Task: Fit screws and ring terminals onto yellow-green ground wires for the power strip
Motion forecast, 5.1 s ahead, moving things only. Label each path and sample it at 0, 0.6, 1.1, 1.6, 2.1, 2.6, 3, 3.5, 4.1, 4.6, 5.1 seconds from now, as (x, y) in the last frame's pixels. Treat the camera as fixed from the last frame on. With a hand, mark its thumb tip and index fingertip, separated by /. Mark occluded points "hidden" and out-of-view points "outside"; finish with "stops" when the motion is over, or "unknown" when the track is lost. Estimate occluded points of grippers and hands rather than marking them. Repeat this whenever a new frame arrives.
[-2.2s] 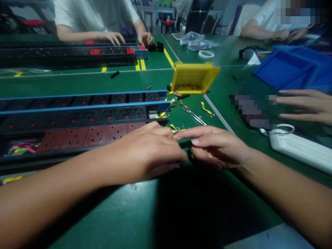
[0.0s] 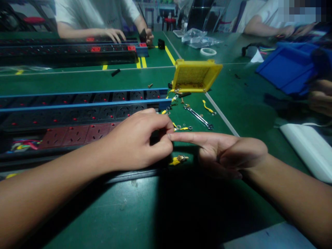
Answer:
left hand: (169, 138)/(170, 141) (170, 138)/(170, 143) (171, 141)/(169, 144) (169, 141)/(169, 145) (168, 142)/(170, 146) (168, 143)/(170, 147) (170, 143)/(170, 146) (169, 144)/(168, 148) (167, 143)/(169, 147) (163, 125)/(166, 132) (167, 127)/(168, 133)

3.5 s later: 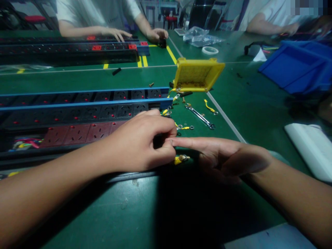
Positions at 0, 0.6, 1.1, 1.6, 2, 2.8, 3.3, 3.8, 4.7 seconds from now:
short yellow-green ground wire with ring terminals: (183, 128) (183, 128) (183, 128) (183, 128) (183, 128) (182, 120) (174, 121) hidden hidden
left hand: (170, 143)/(170, 148) (169, 143)/(170, 147) (165, 125)/(167, 132) (169, 127)/(170, 132) (171, 130)/(173, 132) (167, 114)/(172, 117) (165, 116)/(169, 119) (165, 118)/(170, 122) (166, 120)/(171, 125)
right hand: (221, 177)/(166, 142) (220, 176)/(166, 144) (210, 116)/(219, 132) (195, 120)/(211, 131) (194, 122)/(200, 126) (189, 129)/(183, 126) (184, 130)/(184, 132) (178, 130)/(174, 132) (201, 113)/(197, 115)

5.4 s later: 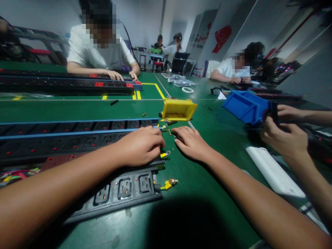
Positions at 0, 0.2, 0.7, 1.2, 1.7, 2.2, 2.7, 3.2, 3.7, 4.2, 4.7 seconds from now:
brass screw: (170, 131) (170, 131) (170, 131) (171, 135) (169, 144) (172, 143) (172, 146) (166, 141) (165, 151) (165, 151) hidden
left hand: (159, 147)/(163, 150) (160, 147)/(163, 150) (160, 147)/(164, 150) (160, 148)/(163, 150) (159, 148)/(163, 150) (160, 147)/(165, 148) (167, 148)/(168, 145) (163, 143)/(163, 142) (162, 151)/(162, 151) (165, 152)/(164, 152) (166, 158)/(163, 155)
right hand: (176, 140)/(171, 132) (174, 142)/(169, 132) (195, 141)/(175, 128) (176, 144)/(168, 133) (171, 148)/(175, 143) (174, 144)/(180, 151) (174, 145)/(177, 155) (173, 155)/(170, 152) (172, 157)/(170, 158) (168, 153)/(168, 156) (167, 150)/(168, 155)

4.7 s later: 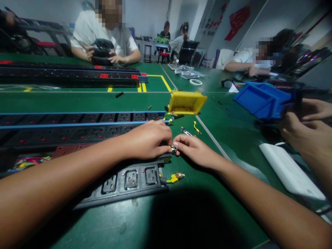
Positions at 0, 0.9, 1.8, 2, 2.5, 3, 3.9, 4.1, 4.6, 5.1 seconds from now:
left hand: (172, 151)/(169, 149) (172, 153)/(168, 149) (170, 153)/(175, 142) (170, 153)/(175, 145) (170, 152)/(174, 144) stops
right hand: (173, 144)/(174, 149) (176, 148)/(174, 146) (180, 147)/(174, 144) (189, 142)/(177, 138) (188, 143)/(175, 141) (187, 144)/(173, 142) (196, 147)/(170, 141) (198, 147)/(169, 141) (197, 148)/(168, 142) (187, 150)/(179, 151)

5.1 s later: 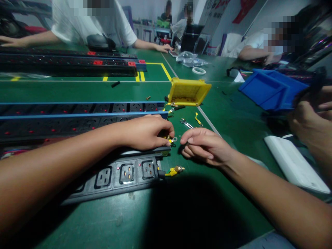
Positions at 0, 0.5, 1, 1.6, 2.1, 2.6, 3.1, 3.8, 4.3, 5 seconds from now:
right hand: (187, 142)/(178, 144) (179, 146)/(176, 148) (179, 142)/(179, 152) (179, 146)/(179, 150) (186, 140)/(174, 143) (186, 141)/(174, 142) (188, 143)/(172, 142) (189, 143)/(175, 141) (179, 143)/(178, 145) (172, 140)/(177, 148)

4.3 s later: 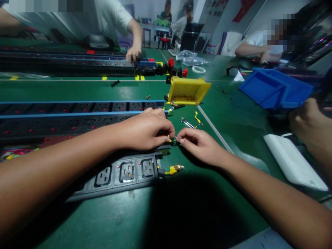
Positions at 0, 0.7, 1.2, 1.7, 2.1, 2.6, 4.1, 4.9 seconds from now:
left hand: (169, 139)/(172, 139) (166, 141)/(167, 143) (166, 143)/(168, 145) (165, 143)/(169, 146) (167, 143)/(169, 145) (167, 143)/(170, 145) (170, 141)/(171, 142) (170, 141)/(173, 143)
right hand: (179, 142)/(177, 144) (172, 139)/(176, 147) (173, 144)/(175, 148) (172, 144)/(173, 148) (172, 142)/(170, 144) (172, 143)/(169, 143) (175, 144)/(182, 150) (176, 144)/(183, 152)

